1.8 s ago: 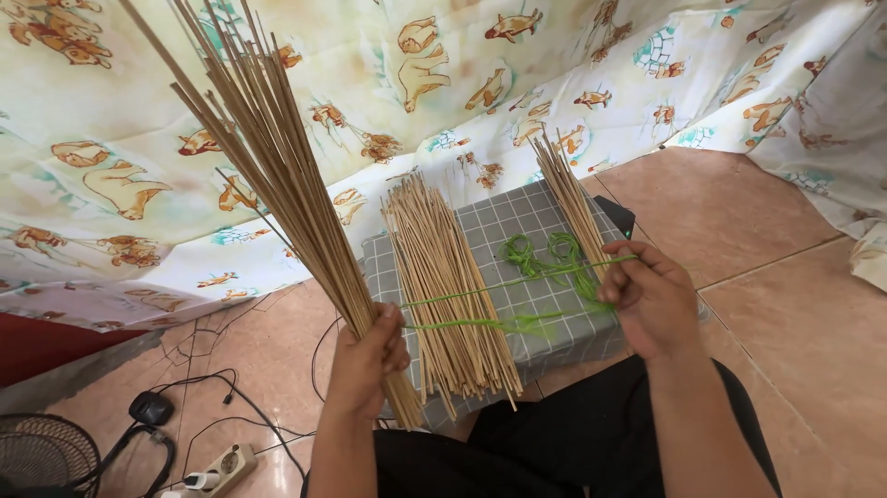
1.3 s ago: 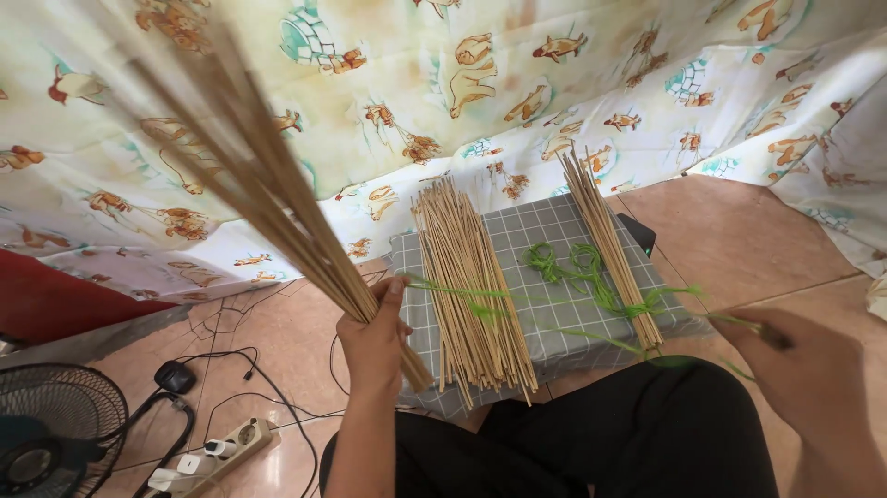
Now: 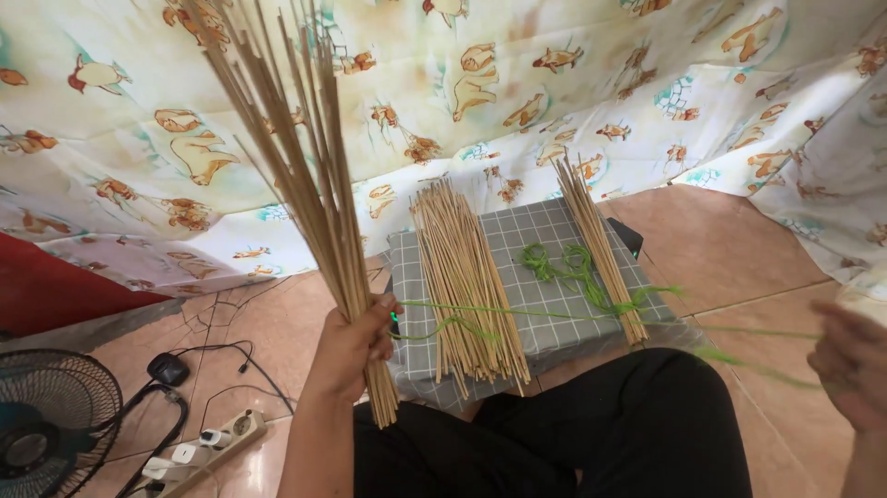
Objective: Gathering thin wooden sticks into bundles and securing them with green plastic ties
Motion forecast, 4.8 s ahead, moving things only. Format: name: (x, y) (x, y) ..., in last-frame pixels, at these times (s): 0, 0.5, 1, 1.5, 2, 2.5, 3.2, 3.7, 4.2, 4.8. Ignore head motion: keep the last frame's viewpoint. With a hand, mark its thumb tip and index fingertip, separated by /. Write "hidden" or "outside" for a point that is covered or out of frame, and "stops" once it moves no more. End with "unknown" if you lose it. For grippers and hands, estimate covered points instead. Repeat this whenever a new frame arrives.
bundle of thin wooden sticks: (322, 214) (411, 218) (428, 235) (397, 229) (414, 271) (335, 374) (434, 440) (336, 372) (313, 369) (326, 394)
green plastic tie: (624, 320) (654, 382) (681, 414) (697, 417) (697, 392) (721, 398) (669, 381) (549, 333) (556, 351) (532, 343)
left hand: (386, 301)/(395, 309) (437, 328)/(438, 343) (473, 297)/(487, 297) (485, 296)/(492, 316) (512, 343)/(402, 274) (475, 394)/(463, 380) (533, 392)/(529, 393) (493, 362)/(488, 360) (485, 359)/(477, 364) (492, 355)/(485, 357)
right hand: (836, 325)/(818, 304) (840, 377)/(859, 364) (530, 339)/(515, 310) (503, 395)/(487, 386) (534, 370)/(546, 365) (551, 366)/(536, 320) (537, 369)/(525, 356) (588, 385)/(573, 381) (580, 399)/(563, 398) (558, 432)/(563, 450)

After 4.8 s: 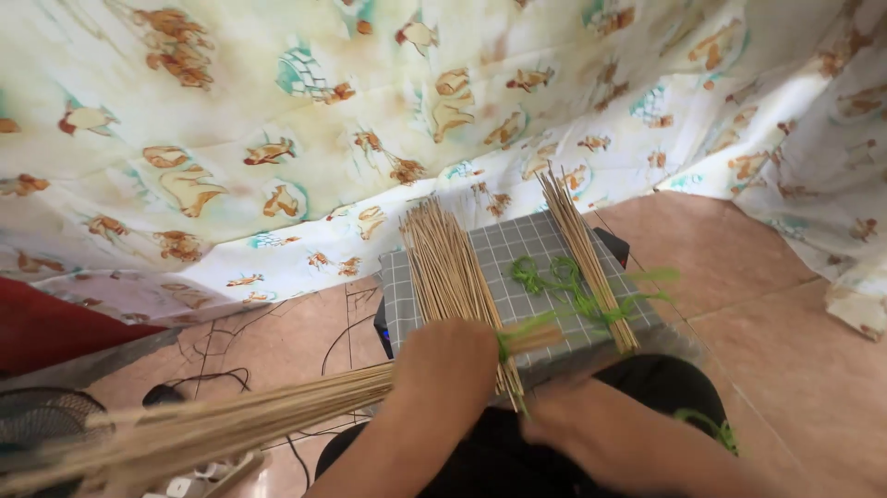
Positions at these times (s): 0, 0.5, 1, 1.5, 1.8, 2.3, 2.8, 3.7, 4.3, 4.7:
bundle of thin wooden sticks: (305, 405) (345, 419) (335, 452) (311, 433) (351, 444) (490, 450) (489, 397) (489, 422) (476, 410) (487, 405)
green plastic tie: (510, 342) (552, 425) (542, 417) (483, 349) (517, 370) (526, 314) (506, 309) (490, 317) (517, 311) (521, 316)
left hand: (472, 355)/(465, 357) (520, 430)/(506, 431) (501, 433)/(489, 436) (456, 360)/(449, 350) (498, 392)/(491, 351) (529, 325)/(548, 347) (502, 300)/(514, 296) (476, 308)/(488, 312) (491, 326)/(491, 299) (499, 329)/(500, 312)
right hand: (536, 430)/(543, 447) (546, 349)/(541, 354) (548, 392)/(539, 395) (517, 412)/(517, 425) (545, 396)/(531, 383) (536, 354)/(538, 374) (512, 311)/(511, 326) (510, 313)/(495, 299) (492, 316)/(488, 324) (495, 315)/(487, 312)

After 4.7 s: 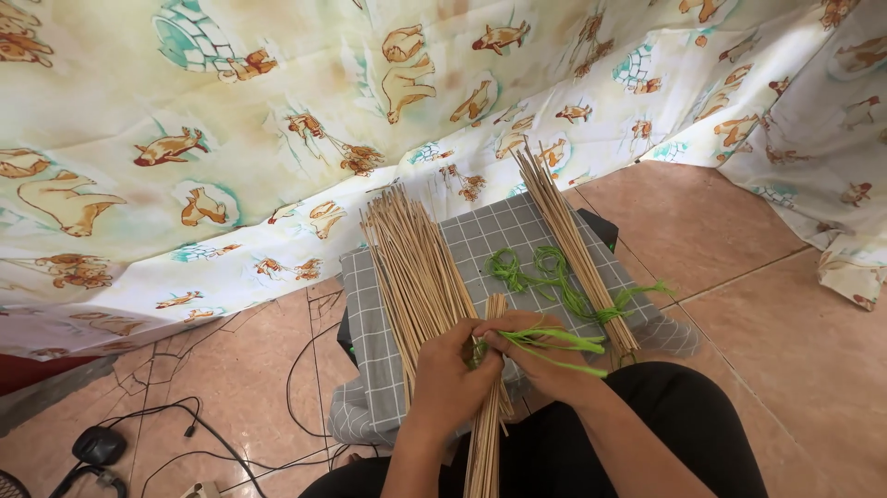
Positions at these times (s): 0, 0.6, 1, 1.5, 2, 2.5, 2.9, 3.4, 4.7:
bundle of thin wooden sticks: (485, 450) (489, 456) (485, 452) (487, 446) (479, 450) (471, 451) (520, 426) (635, 217) (571, 244)
green plastic tie: (516, 338) (516, 302) (500, 332) (496, 332) (492, 338) (478, 341) (546, 296) (735, 317) (623, 308)
left hand: (491, 354)/(491, 333) (492, 338)/(495, 326) (488, 333)/(496, 338) (481, 331)/(494, 336) (482, 334)/(488, 341) (444, 327)/(449, 305) (438, 338)/(434, 299) (415, 335)/(417, 312) (460, 346)/(450, 320)
right hand: (486, 340)/(476, 335) (499, 313)/(502, 331) (515, 340)/(521, 320) (500, 345)/(493, 332) (497, 357)/(514, 375) (518, 347)/(535, 362) (541, 317)/(534, 307) (702, 316)/(721, 289) (513, 334)/(526, 298)

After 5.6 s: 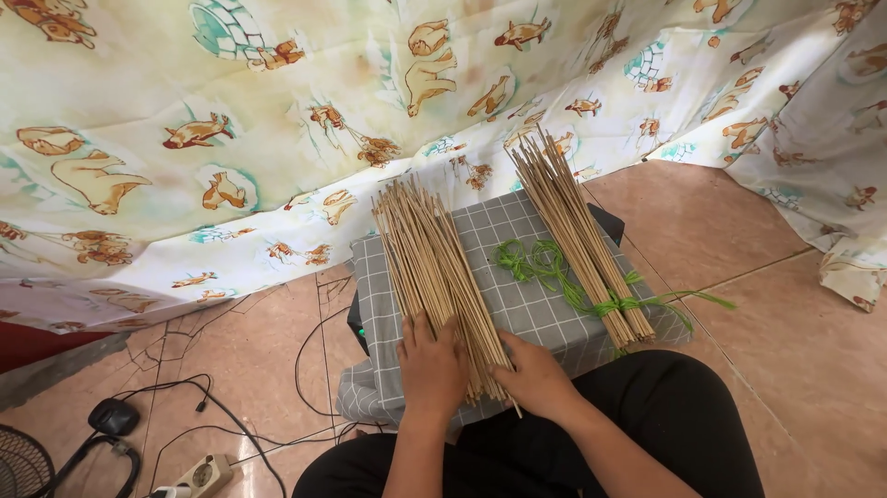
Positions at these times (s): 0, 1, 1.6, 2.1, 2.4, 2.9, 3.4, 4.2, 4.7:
bundle of thin wooden sticks: (471, 311) (474, 293) (469, 297) (476, 289) (527, 290) (392, 237) (498, 196) (397, 277) (401, 269)
left hand: (459, 346)/(451, 317) (462, 349)/(452, 315) (462, 354)/(458, 320) (468, 351)/(449, 313) (468, 350)/(449, 311) (479, 281)/(480, 289) (524, 270)/(525, 281) (465, 345)/(457, 343) (463, 346)/(459, 345)
right hand: (497, 374)/(494, 333) (498, 370)/(505, 337) (488, 381)/(503, 334) (503, 371)/(504, 326) (569, 390)/(557, 339) (500, 384)/(485, 333) (488, 332)/(492, 308) (484, 352)/(495, 344) (483, 341)/(491, 338)

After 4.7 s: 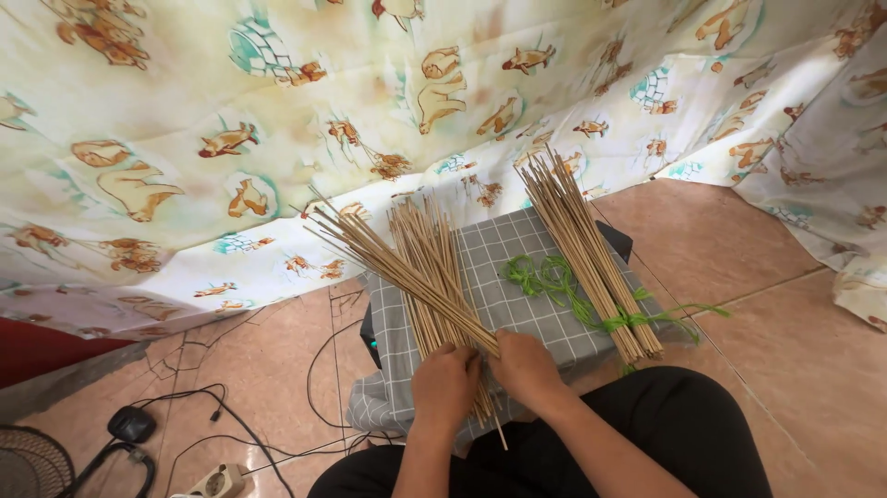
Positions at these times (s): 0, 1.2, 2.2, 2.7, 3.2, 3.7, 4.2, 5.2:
bundle of thin wooden sticks: (416, 284) (429, 198) (512, 238) (390, 227) (306, 270) (379, 271) (410, 300) (369, 246)
left hand: (475, 360)/(471, 359) (524, 274)/(533, 289) (541, 290)/(543, 312) (473, 273)/(486, 297) (365, 302)/(388, 323) (420, 315)/(437, 339) (450, 325)/(472, 331) (412, 308)/(416, 300)
right hand: (495, 356)/(503, 353) (500, 351)/(504, 305) (492, 350)/(493, 328) (492, 355)/(491, 331) (512, 348)/(503, 316) (491, 358)/(493, 349) (522, 368)/(513, 345) (510, 362)/(506, 344)

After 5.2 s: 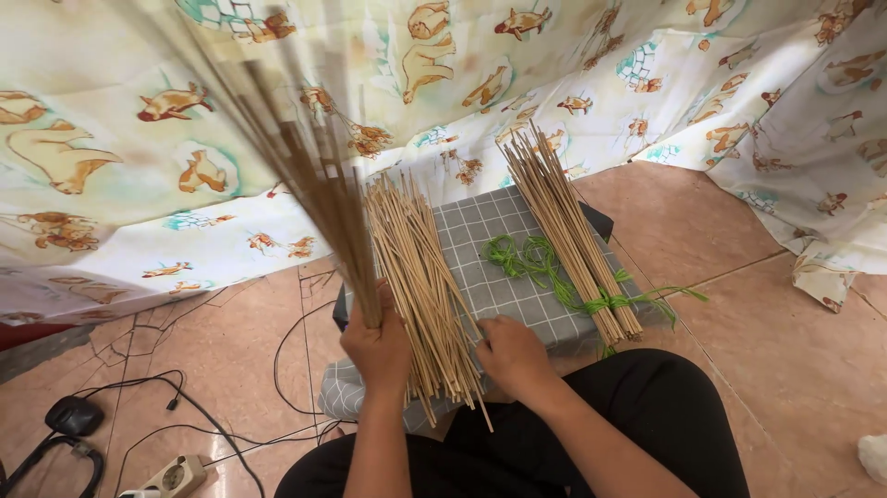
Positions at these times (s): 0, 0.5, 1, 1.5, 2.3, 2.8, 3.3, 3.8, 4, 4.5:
bundle of thin wooden sticks: (333, 221) (285, 243) (346, 260) (347, 245) (303, 242) (276, 302) (309, 226) (462, 192) (427, 213) (268, 241)
green plastic tie: (503, 255) (503, 255) (503, 255) (503, 255) (503, 255) (503, 255) (505, 253) (488, 339) (519, 300) (519, 264)
left hand: (381, 288)/(385, 279) (387, 290)/(402, 283) (447, 307)/(438, 283) (452, 314)/(408, 285) (422, 296)/(436, 296) (384, 300)/(395, 298) (435, 302)/(443, 284) (474, 311)/(473, 312) (458, 314)/(459, 324) (352, 297)/(364, 314)
right hand: (483, 342)/(480, 324) (524, 323)/(518, 307) (488, 355)/(471, 331) (493, 342)/(479, 320) (442, 411)/(452, 336) (502, 332)/(465, 310) (515, 250)/(510, 247) (488, 313)/(482, 308) (527, 263)/(514, 271) (661, 226)/(644, 234)

